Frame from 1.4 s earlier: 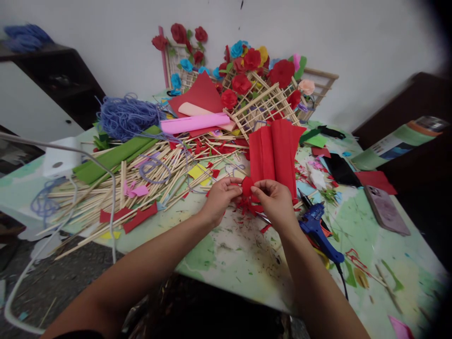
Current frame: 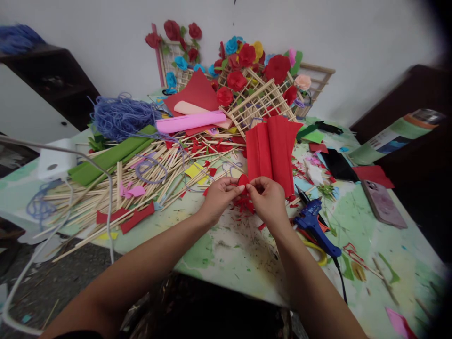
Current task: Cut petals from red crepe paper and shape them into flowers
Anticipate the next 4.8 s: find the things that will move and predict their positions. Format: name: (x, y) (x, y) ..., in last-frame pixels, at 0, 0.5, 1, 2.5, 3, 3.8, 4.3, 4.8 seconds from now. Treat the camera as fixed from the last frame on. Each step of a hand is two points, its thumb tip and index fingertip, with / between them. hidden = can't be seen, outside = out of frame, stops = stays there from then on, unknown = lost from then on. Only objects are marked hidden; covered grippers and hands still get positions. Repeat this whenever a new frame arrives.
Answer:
red paper petal on wire stem: (243, 181) (243, 181) (245, 181) (246, 185) (249, 183) (257, 177) (259, 178) (263, 182)
left hand: (248, 187)/(242, 184) (248, 187)/(245, 189) (250, 187)/(246, 191) (255, 195)/(249, 197) (253, 192)/(248, 199) (258, 200)/(255, 202) (257, 200)/(252, 201) (261, 204)/(254, 205)
right hand: (249, 185)/(247, 189) (246, 182)/(246, 179) (246, 182)/(245, 185) (250, 177)/(248, 183) (251, 178)/(251, 188) (278, 176)/(260, 180) (264, 184)/(260, 192) (258, 186)/(257, 195)

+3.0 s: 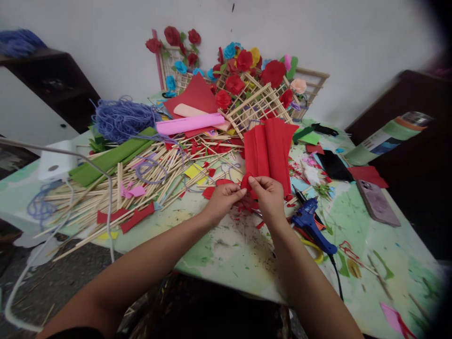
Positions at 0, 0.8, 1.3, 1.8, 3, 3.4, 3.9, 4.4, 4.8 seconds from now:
red paper petal on wire stem: (246, 183) (254, 177) (256, 178) (261, 181) (270, 174) (259, 189) (251, 187) (277, 171) (281, 173)
left hand: (251, 191)/(246, 198) (256, 198)/(253, 201) (255, 198)/(250, 199) (258, 202)/(252, 204) (257, 201)/(251, 201) (245, 188)/(242, 188) (250, 193)/(244, 192) (262, 209)/(254, 209) (264, 212)/(255, 211)
right hand: (249, 178)/(249, 188) (275, 175)/(258, 179) (261, 183)/(257, 191) (255, 185)/(255, 194) (261, 181)/(257, 191) (265, 182)/(258, 187) (255, 184)/(254, 182) (269, 180)/(261, 184) (279, 179)/(270, 184)

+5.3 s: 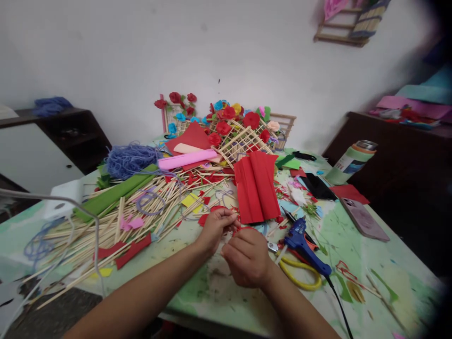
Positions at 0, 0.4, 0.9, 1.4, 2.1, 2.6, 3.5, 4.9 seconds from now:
red paper petal on wire stem: (222, 210) (244, 177) (239, 195) (226, 202) (225, 205) (225, 209) (224, 206) (224, 205)
left hand: (240, 215)/(236, 219) (247, 223)/(243, 226) (237, 210)/(235, 210) (234, 206)/(231, 214) (234, 207)/(230, 213) (229, 202)/(227, 209) stops
right hand: (227, 248)/(222, 255) (253, 190)/(253, 195) (239, 204)/(239, 212) (228, 217)/(232, 223) (229, 219)/(231, 224) (229, 221)/(229, 225) (229, 219)/(230, 223) (232, 216)/(233, 221)

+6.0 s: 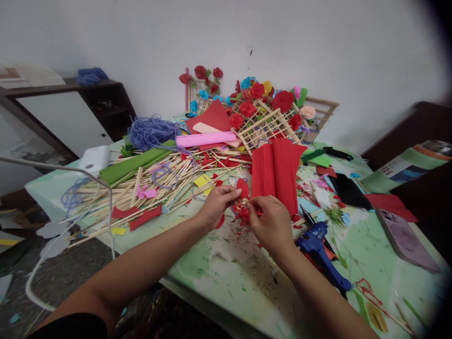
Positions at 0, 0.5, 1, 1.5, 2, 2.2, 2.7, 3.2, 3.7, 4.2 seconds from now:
red paper petal on wire stem: (242, 188) (242, 187) (241, 186) (243, 191) (250, 196) (250, 196) (263, 193) (353, 170) (259, 191) (207, 146)
left hand: (245, 191)/(241, 197) (247, 194)/(242, 198) (246, 192)/(241, 196) (251, 201)/(247, 204) (255, 209)/(247, 211) (256, 209)/(245, 213) (262, 224)/(257, 227) (242, 291)/(249, 277) (251, 218)/(251, 217) (213, 170)/(211, 170)
right hand: (250, 204)/(247, 207) (251, 203)/(248, 206) (251, 203)/(248, 205) (249, 200)/(247, 202) (253, 197)/(253, 204) (251, 198)/(251, 204) (265, 189)/(265, 194) (347, 170)/(345, 180) (256, 193)/(258, 194) (225, 214)/(223, 214)

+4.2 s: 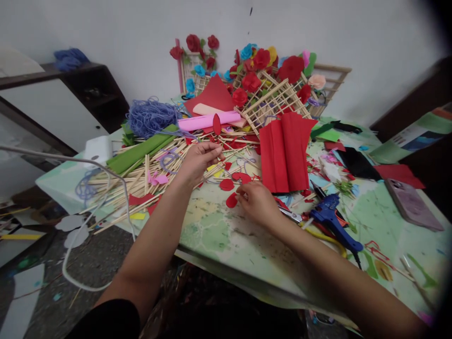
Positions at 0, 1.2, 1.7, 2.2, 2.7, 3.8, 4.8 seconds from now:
red paper petal on wire stem: (217, 124) (267, 179) (277, 160) (280, 167) (279, 167) (254, 173) (245, 171)
red paper petal: hidden hidden (253, 202) (254, 201) (231, 162) (225, 158) (227, 165)
left hand: (225, 150)/(223, 150) (253, 183)/(250, 182) (252, 200)/(252, 197) (253, 205)/(250, 204) (232, 164)/(227, 165) (228, 163)/(224, 156) (227, 169)/(227, 171)
right hand: (239, 194)/(237, 194) (260, 218)/(257, 227) (283, 199)/(286, 208) (281, 200)/(285, 208) (282, 199)/(286, 208) (252, 179)/(254, 183) (246, 172)/(246, 178)

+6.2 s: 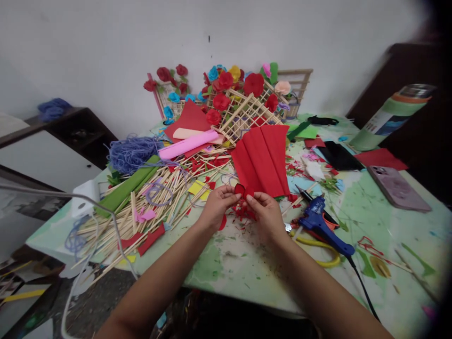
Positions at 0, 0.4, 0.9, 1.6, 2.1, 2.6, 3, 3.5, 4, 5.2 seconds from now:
right hand: (246, 196)/(248, 196) (247, 196)/(248, 198) (245, 198)/(246, 202) (247, 197)/(249, 202) (251, 198)/(252, 206) (247, 201)/(244, 205) (248, 198)/(250, 199) (248, 199)/(250, 208) (247, 198)/(249, 196) (246, 200)/(247, 205)

